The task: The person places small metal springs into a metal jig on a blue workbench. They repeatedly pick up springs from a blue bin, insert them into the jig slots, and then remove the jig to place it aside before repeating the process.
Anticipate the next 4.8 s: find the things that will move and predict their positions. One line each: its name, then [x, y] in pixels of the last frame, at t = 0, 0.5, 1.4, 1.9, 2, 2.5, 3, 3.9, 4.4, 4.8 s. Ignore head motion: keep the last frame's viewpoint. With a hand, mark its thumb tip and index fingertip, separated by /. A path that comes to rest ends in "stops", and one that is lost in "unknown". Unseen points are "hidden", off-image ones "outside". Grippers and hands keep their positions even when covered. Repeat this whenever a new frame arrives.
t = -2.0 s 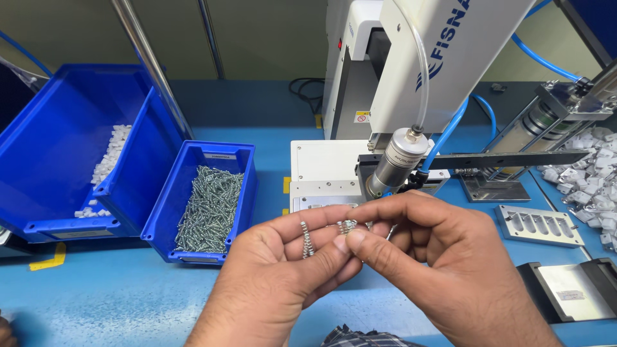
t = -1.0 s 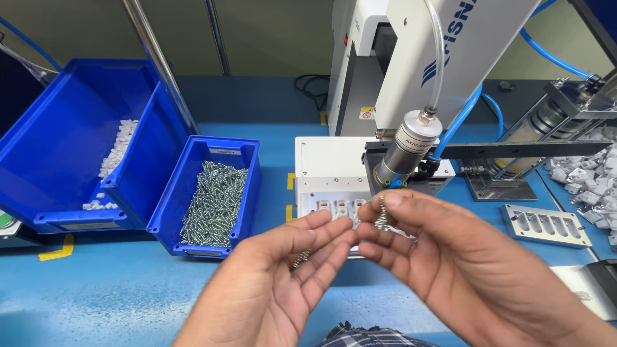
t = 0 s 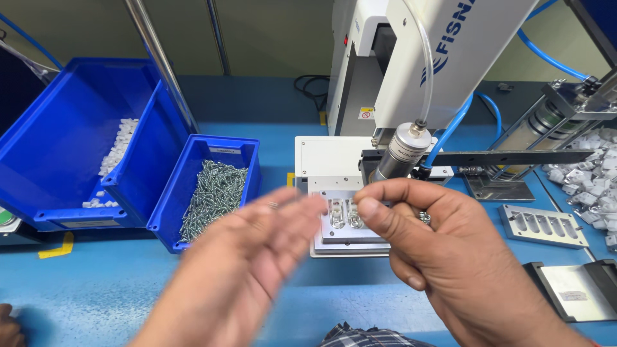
bunch of small metal springs: [422, 218] [361, 243] [283, 276] [299, 256] [310, 248] [338, 229] [325, 202] [336, 220] [328, 197] [313, 203]
left hand: [264, 213]/[287, 195] [253, 180]/[263, 177] [285, 271]/[296, 262] [298, 250]/[310, 245] [302, 245]/[315, 242] [329, 231]/[354, 226] [320, 202]/[340, 201] [334, 235]/[342, 225] [335, 215]/[329, 205] [319, 216]/[319, 205]
right hand: [376, 207]/[364, 209] [396, 174]/[381, 194] [451, 198]/[451, 189] [434, 203]/[437, 193] [442, 199]/[452, 189] [360, 242]/[351, 223] [451, 191]/[449, 177] [434, 195]/[433, 187] [333, 211]/[340, 210] [340, 211]/[337, 209]

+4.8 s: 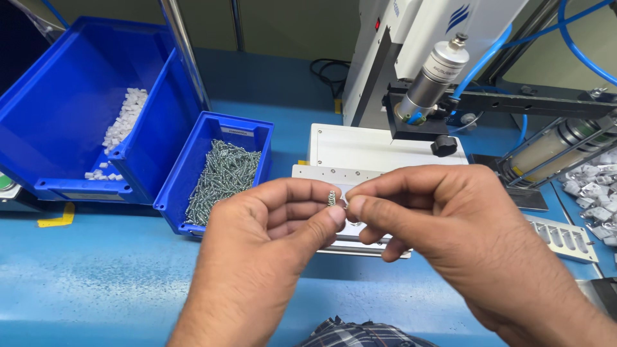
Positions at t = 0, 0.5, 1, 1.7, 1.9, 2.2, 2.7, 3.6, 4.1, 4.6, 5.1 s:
bunch of small metal springs: [335, 200] [305, 202] [309, 203] [345, 195] hidden hidden hidden [314, 207] hidden hidden hidden
left hand: [342, 214]/[340, 202] [314, 215]/[312, 209] [314, 214]/[315, 209] [334, 181]/[342, 201] [327, 196]/[324, 208] [304, 205]/[307, 215] [303, 206]/[308, 214] [313, 212]/[313, 210] [276, 212]/[281, 208] [262, 220]/[273, 220] [275, 234]/[286, 234]
right hand: [364, 211]/[358, 207] [365, 202]/[372, 195] [346, 205]/[356, 191] [358, 196]/[348, 192] [359, 183]/[357, 177] [340, 197]/[342, 186] [341, 202]/[346, 194] [322, 213]/[317, 208] [317, 198]/[320, 187] [324, 201]/[328, 194] [316, 211]/[329, 185]

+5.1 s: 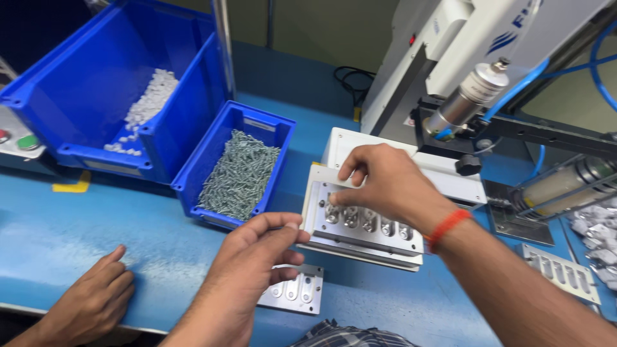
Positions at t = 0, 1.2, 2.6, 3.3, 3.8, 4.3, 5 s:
five-slot metal jig with white parts: [368, 217] [220, 179] hidden hidden hidden hidden hidden
handful of small metal springs: hidden hidden hidden [243, 181] [228, 173] [234, 172] [236, 171]
left hand: [295, 223]/[303, 225] [198, 315]/[206, 308] [259, 180]/[262, 176] [246, 187]/[247, 184] [222, 164]/[229, 161] [221, 156]/[247, 155] [240, 150]/[250, 148]
right hand: [333, 208]/[347, 186] [209, 206]/[213, 172] [432, 315]/[442, 276] [398, 346]/[419, 296] outside/[412, 298] stops

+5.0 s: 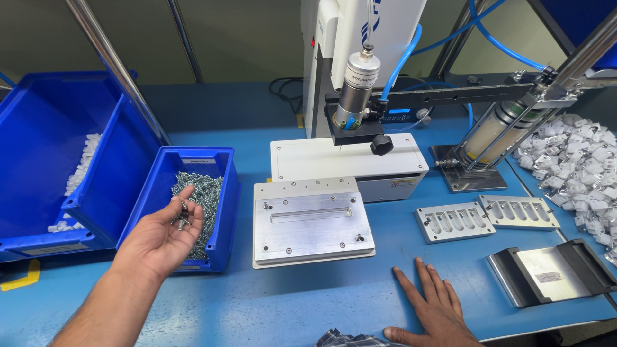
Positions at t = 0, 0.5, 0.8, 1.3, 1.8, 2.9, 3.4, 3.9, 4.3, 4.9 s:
handful of small metal springs: [183, 215] [177, 213] [177, 214] [176, 221] [186, 226] [174, 269] hidden hidden hidden hidden
five-slot metal jig with white parts: hidden hidden hidden [569, 267] [569, 267] [569, 267] [547, 234] [321, 225] [316, 220] [327, 220]
left hand: [179, 195]/[192, 189] [180, 194]/[183, 197] [177, 197]/[181, 197] [177, 208]/[182, 204] [185, 215]/[188, 212] [162, 247]/[174, 247] [208, 311]/[219, 333] [226, 291]/[234, 321] [215, 300]/[224, 331] [226, 287]/[236, 314]
right hand: [389, 329]/[398, 276] [389, 329]/[398, 276] [389, 330]/[398, 276] [388, 330]/[398, 274] [388, 328]/[398, 273] [569, 308]/[529, 237] [533, 270]/[507, 223] [303, 261]/[295, 194] [300, 260]/[288, 199] [399, 206]/[406, 181]

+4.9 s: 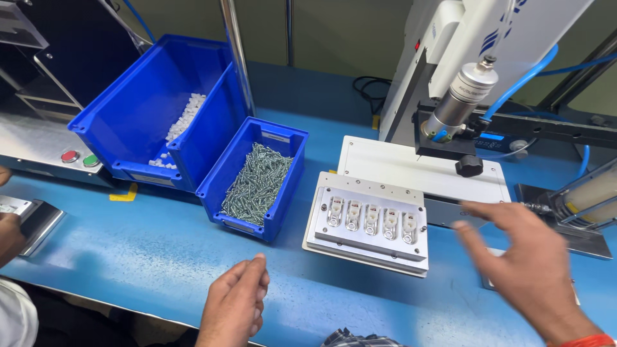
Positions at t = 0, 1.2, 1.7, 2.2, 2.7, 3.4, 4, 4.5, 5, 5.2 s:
empty five-slot metal jig: [528, 276] [528, 276] [574, 278] [605, 287] stops
handful of small metal springs: hidden [314, 301] [317, 291] [339, 248] [350, 251] [346, 242] [346, 243] [340, 254] [308, 283] [279, 275]
left hand: [262, 255]/[265, 283] [308, 278]/[325, 276] [312, 268]/[326, 263] [338, 219]/[347, 216] [353, 226]/[366, 216] [314, 193]/[374, 204] [315, 197]/[373, 206] [335, 228]/[361, 218] [309, 260]/[334, 245] [274, 256]/[295, 243]
right hand: [459, 228]/[474, 204] [499, 244]/[521, 227] [537, 277]/[555, 251] [455, 287]/[461, 268] [376, 263]/[382, 236] [369, 262]/[373, 237] [370, 261]/[374, 235] [383, 265]/[366, 231] [335, 268]/[328, 258] [309, 256]/[309, 246]

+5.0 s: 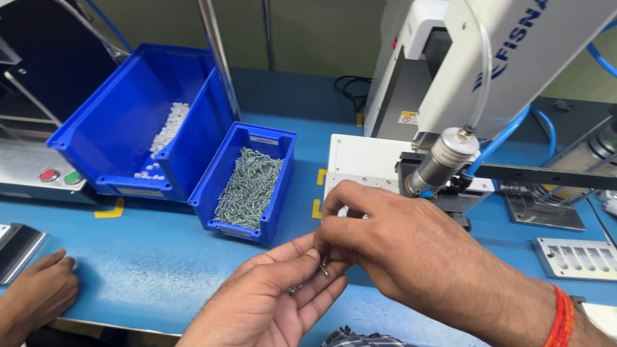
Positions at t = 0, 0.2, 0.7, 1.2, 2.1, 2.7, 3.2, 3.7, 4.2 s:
handful of small metal springs: [311, 274] [282, 268] [265, 273] [334, 265] [366, 266] [468, 223] [412, 271] [349, 275] [443, 226]
left hand: [310, 251]/[333, 236] [275, 251]/[293, 238] [264, 240]/[285, 232] [342, 222]/[368, 217] [369, 234]/[386, 246] [464, 203]/[460, 231] [427, 212]/[436, 240] [357, 274]/[358, 251] [448, 243]/[439, 224]
right hand: [338, 256]/[329, 248] [312, 246]/[311, 236] [287, 238]/[282, 214] [370, 252]/[368, 231] [472, 222]/[466, 195] [491, 245]/[484, 228] [521, 206]/[521, 193] [473, 220]/[469, 197] [483, 239]/[468, 225]

